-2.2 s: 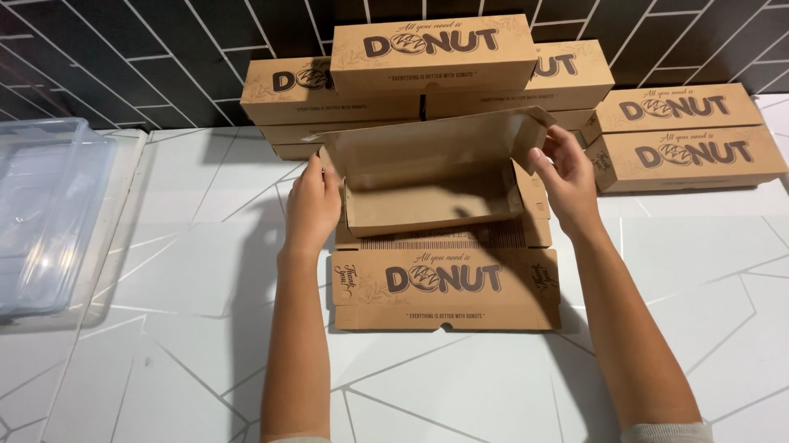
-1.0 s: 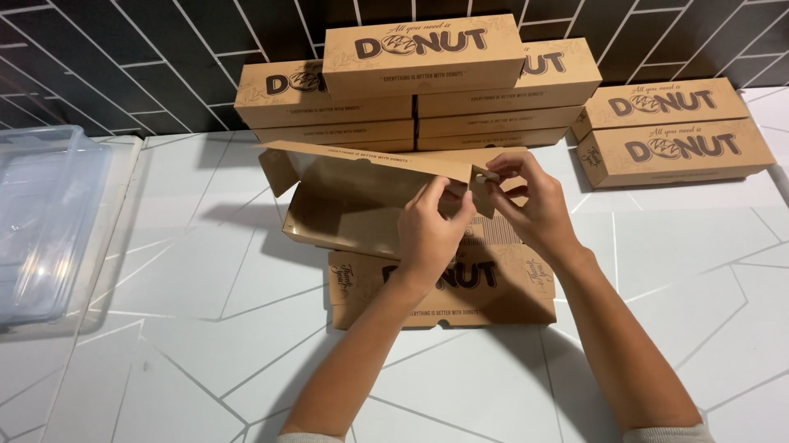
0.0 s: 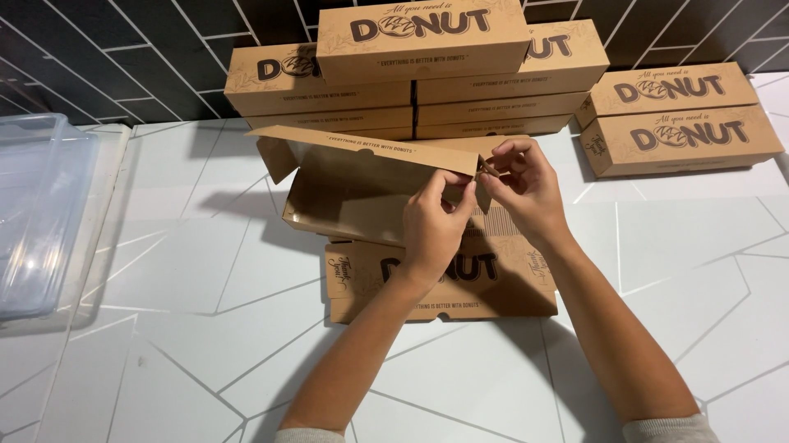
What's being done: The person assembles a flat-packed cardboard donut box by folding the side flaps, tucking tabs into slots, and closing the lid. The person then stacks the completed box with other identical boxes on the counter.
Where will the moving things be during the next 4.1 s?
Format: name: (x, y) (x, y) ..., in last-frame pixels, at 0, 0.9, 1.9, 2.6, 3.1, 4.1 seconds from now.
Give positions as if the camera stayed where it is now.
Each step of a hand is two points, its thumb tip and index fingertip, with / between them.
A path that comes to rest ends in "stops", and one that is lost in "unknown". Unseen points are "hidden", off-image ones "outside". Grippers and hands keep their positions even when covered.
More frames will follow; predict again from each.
assembled brown cardboard donut box: (374, 187) (373, 187) (377, 202) (458, 214) (448, 196) (445, 193)
left hand: (474, 185)/(464, 188) (469, 180)/(462, 168) (455, 192)/(459, 197) (449, 209)/(451, 204) (350, 190)/(331, 173) (319, 181)/(324, 167)
right hand: (481, 177)/(497, 154) (486, 178)/(494, 164) (471, 188)/(476, 155) (549, 163)/(550, 114) (563, 161)/(542, 125) (554, 163)/(536, 125)

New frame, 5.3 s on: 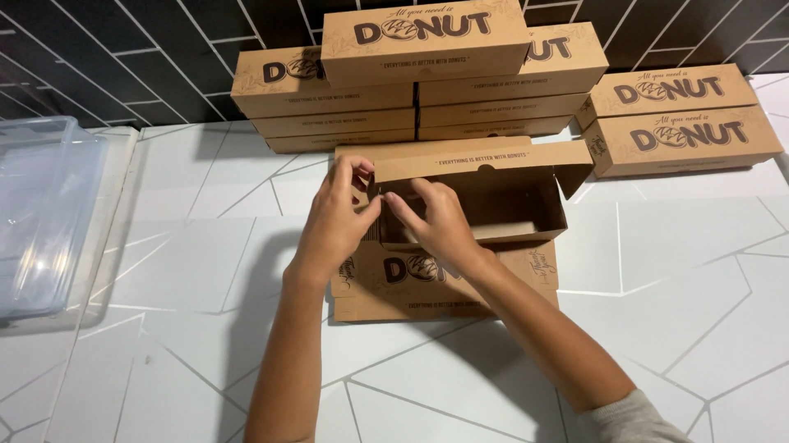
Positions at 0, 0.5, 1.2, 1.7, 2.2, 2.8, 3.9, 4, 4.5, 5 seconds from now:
assembled brown cardboard donut box: (475, 194) (481, 188) (478, 178) (478, 180) (478, 182) (478, 177) (480, 174) (481, 175) (454, 186) (438, 190)
left hand: (375, 201)/(369, 171) (366, 182)/(366, 174) (376, 188)/(376, 183) (375, 188)/(374, 187) (375, 186)/(372, 183) (381, 188)/(381, 185) (384, 195)/(383, 178) (387, 195)/(383, 177) (358, 185)/(354, 157) (331, 178)/(327, 161)
right hand: (390, 201)/(405, 206) (388, 188)/(404, 196) (391, 185)/(389, 183) (386, 193)/(389, 187) (380, 194)/(391, 191) (382, 196)/(394, 187) (391, 189)/(399, 187) (392, 188)/(400, 186) (396, 200)/(404, 171) (526, 204)/(543, 133)

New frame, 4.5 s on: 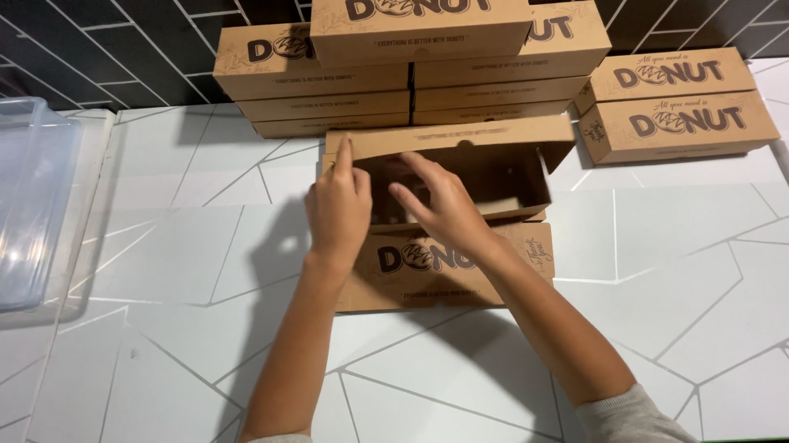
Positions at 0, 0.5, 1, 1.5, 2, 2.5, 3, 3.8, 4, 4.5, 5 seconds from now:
assembled brown cardboard donut box: (454, 172) (437, 176) (437, 178) (437, 172) (441, 165) (441, 181) (429, 176) (435, 147) (437, 148) (435, 156) (446, 141)
left hand: (353, 171)/(349, 141) (325, 164)/(320, 145) (322, 170)/(325, 138) (323, 178)/(335, 137) (327, 160)/(339, 154) (360, 162)/(354, 150) (353, 182)/(347, 150) (354, 148)/(334, 130) (350, 140)/(332, 129) (340, 137)/(329, 140) (358, 151)/(345, 147)
right hand: (393, 187)/(402, 156) (529, 191)/(547, 116) (547, 162)/(535, 142) (548, 164)/(528, 129) (555, 154)/(536, 128) (551, 169)/(525, 147) (507, 189)/(516, 149) (503, 150)/(524, 111) (498, 156)/(527, 103) (510, 159)/(521, 106) (542, 129)/(544, 112)

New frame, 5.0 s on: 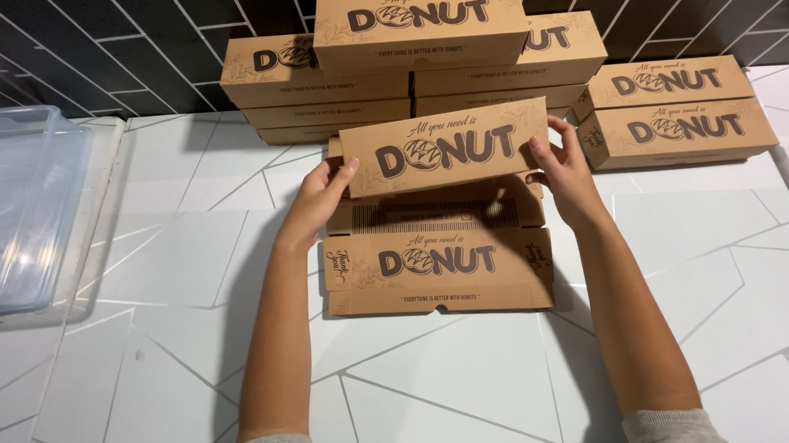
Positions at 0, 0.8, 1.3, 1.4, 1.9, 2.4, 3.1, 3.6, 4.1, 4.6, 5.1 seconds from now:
assembled brown cardboard donut box: (444, 148) (442, 125) (496, 118) (568, 84) (720, 60) (706, 73) (701, 68) stops
left hand: (359, 157)/(346, 153) (352, 151)/(361, 163) (385, 161)/(380, 146) (375, 154)/(365, 143) (320, 166)/(321, 161) (316, 167)/(316, 161) (335, 176)/(329, 166) (388, 327)/(378, 280) (380, 310)/(379, 284) (384, 320)/(382, 283) (388, 329)/(379, 283)
right hand: (537, 137)/(540, 121) (542, 142)/(528, 144) (537, 136)/(528, 136) (608, 109)/(594, 112) outside (728, 80)/(742, 93) (651, 125)/(656, 100) (511, 321)/(510, 285) (511, 316)/(508, 290) (512, 316)/(511, 292) (522, 301)/(514, 291)

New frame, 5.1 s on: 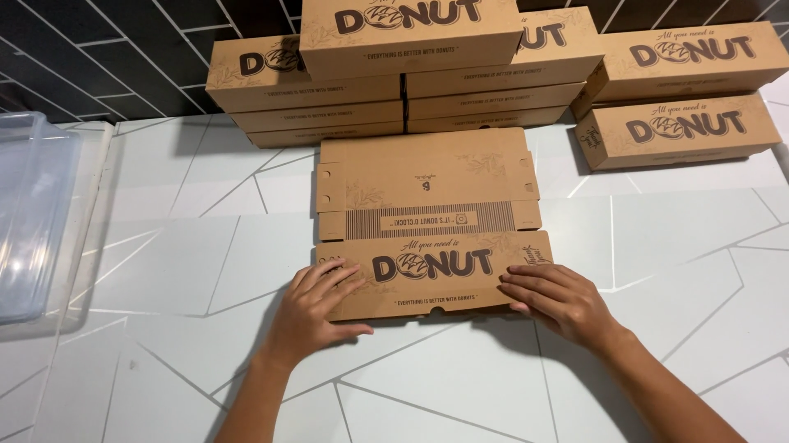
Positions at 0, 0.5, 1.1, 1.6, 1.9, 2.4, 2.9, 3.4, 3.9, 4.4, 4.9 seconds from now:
flat cardboard donut box blank: (429, 220) (429, 216) (431, 213) (428, 199) (432, 199) (446, 232) (427, 222) (426, 212) (426, 200) stops
left hand: (374, 330)/(364, 283) (330, 284)/(343, 263) (318, 274)/(334, 253) (315, 258)/(323, 247) (283, 251)/(294, 240) (293, 162)/(295, 162) (358, 232)/(353, 208) (367, 302)/(372, 287) (342, 263)/(331, 262) (400, 303)/(409, 276) (431, 323)/(413, 264)
right hand: (508, 300)/(500, 290) (530, 266)/(522, 261) (531, 257)/(518, 249) (544, 241)/(531, 230) (602, 217)/(576, 215) (587, 124)/(583, 112) (528, 164)/(533, 137) (493, 295)/(479, 278) (522, 246)/(527, 234) (514, 250)/(506, 228) (436, 324)/(446, 262)

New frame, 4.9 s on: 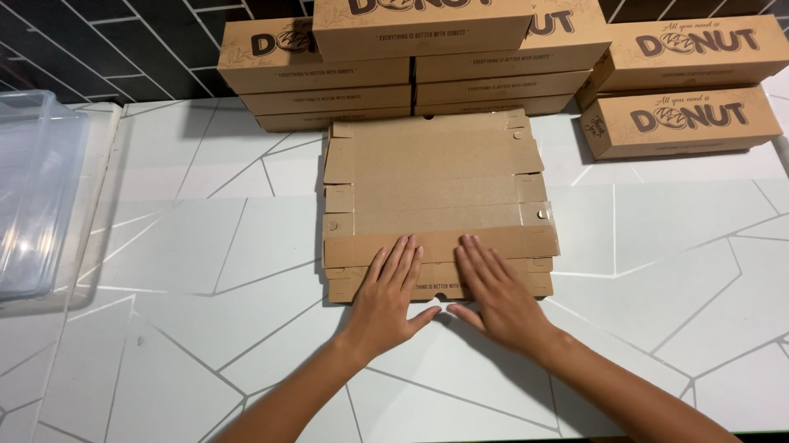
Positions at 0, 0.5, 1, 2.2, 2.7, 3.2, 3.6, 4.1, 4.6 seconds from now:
flat cardboard donut box blank: (436, 191) (434, 196) (429, 205) stops
left hand: (440, 309)/(423, 251) (431, 308)/(424, 257) (432, 309)/(427, 261) (425, 295)/(389, 254) (425, 292)/(392, 251) (426, 291)/(394, 250) (426, 291)/(400, 251) (415, 297)/(382, 254) (396, 297)/(365, 256)
right hand: (445, 310)/(456, 249) (422, 296)/(421, 254) (437, 297)/(452, 253) (446, 291)/(450, 253) stops

